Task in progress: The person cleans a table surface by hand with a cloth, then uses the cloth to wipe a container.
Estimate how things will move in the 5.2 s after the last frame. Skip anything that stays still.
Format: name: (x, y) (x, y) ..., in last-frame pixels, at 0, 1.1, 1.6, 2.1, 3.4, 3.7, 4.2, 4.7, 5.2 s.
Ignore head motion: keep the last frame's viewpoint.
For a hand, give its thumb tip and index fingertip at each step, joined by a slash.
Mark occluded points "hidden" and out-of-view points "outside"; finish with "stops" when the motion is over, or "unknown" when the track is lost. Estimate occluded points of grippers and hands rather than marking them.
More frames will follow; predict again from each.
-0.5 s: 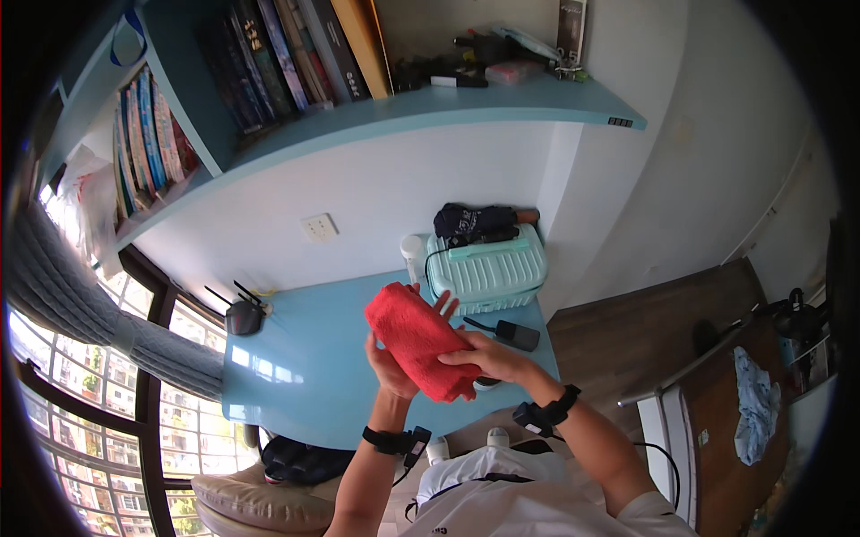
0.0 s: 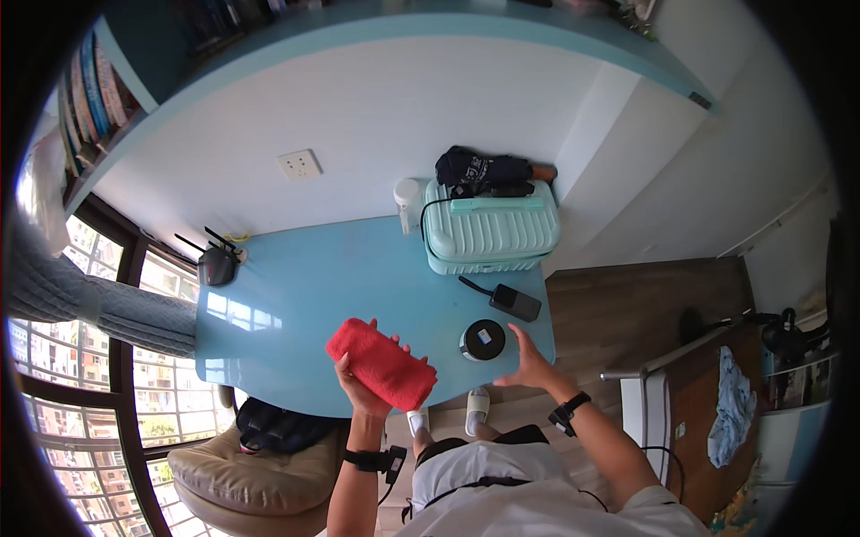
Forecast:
red cloth: (383, 364) (398, 286) (397, 240) (346, 275) (347, 226) (313, 272) (380, 237) (370, 283) (372, 268)
white-labelled jar with black lid: (481, 341) (491, 310) (430, 380) (434, 326) (421, 326) (399, 322) (397, 358) (445, 318) (444, 278)
left hand: (343, 354)/(375, 321) (373, 339)/(432, 241) (317, 267)/(435, 237) (393, 322)/(390, 234) (311, 264)/(398, 212) (316, 300)/(351, 220) (296, 234)/(408, 229) (323, 272)/(396, 239) (334, 271)/(386, 234)
right hand: (494, 381)/(509, 325) (445, 364)/(512, 273) (413, 449)/(455, 324) (403, 404)/(494, 253) (395, 381)/(456, 252) (367, 407)/(464, 258) (372, 405)/(419, 302) (409, 355)/(464, 260) (418, 283)/(461, 221)

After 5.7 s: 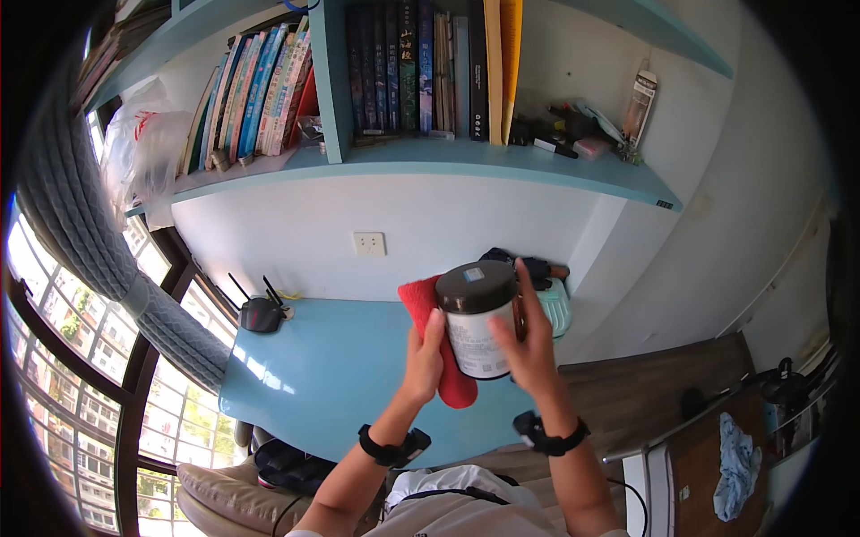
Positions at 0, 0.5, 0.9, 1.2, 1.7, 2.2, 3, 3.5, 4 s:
red cloth: (430, 322) (446, 290) (478, 279) (508, 296) (498, 289) (530, 312) (556, 340) (550, 336) (539, 316)
white-labelled jar with black lid: (480, 320) (480, 361) (489, 336) (490, 354) (493, 398) (532, 405) (542, 397) (537, 395) (515, 380)
left hand: (433, 309)/(451, 296) (418, 275)/(455, 277) (503, 309)/(463, 253) (531, 320)/(502, 253) (460, 269)/(497, 270) (492, 277)/(522, 283) (564, 385)/(570, 315) (571, 388)/(568, 306) (566, 348)/(551, 283)
right hand: (483, 325)/(514, 266) (463, 394)/(508, 305) (454, 352)/(523, 284) (455, 354)/(487, 306) (497, 429)/(485, 337) (550, 434)/(523, 357) (530, 405)/(570, 338) (516, 371)/(564, 324) (488, 395)/(531, 355)

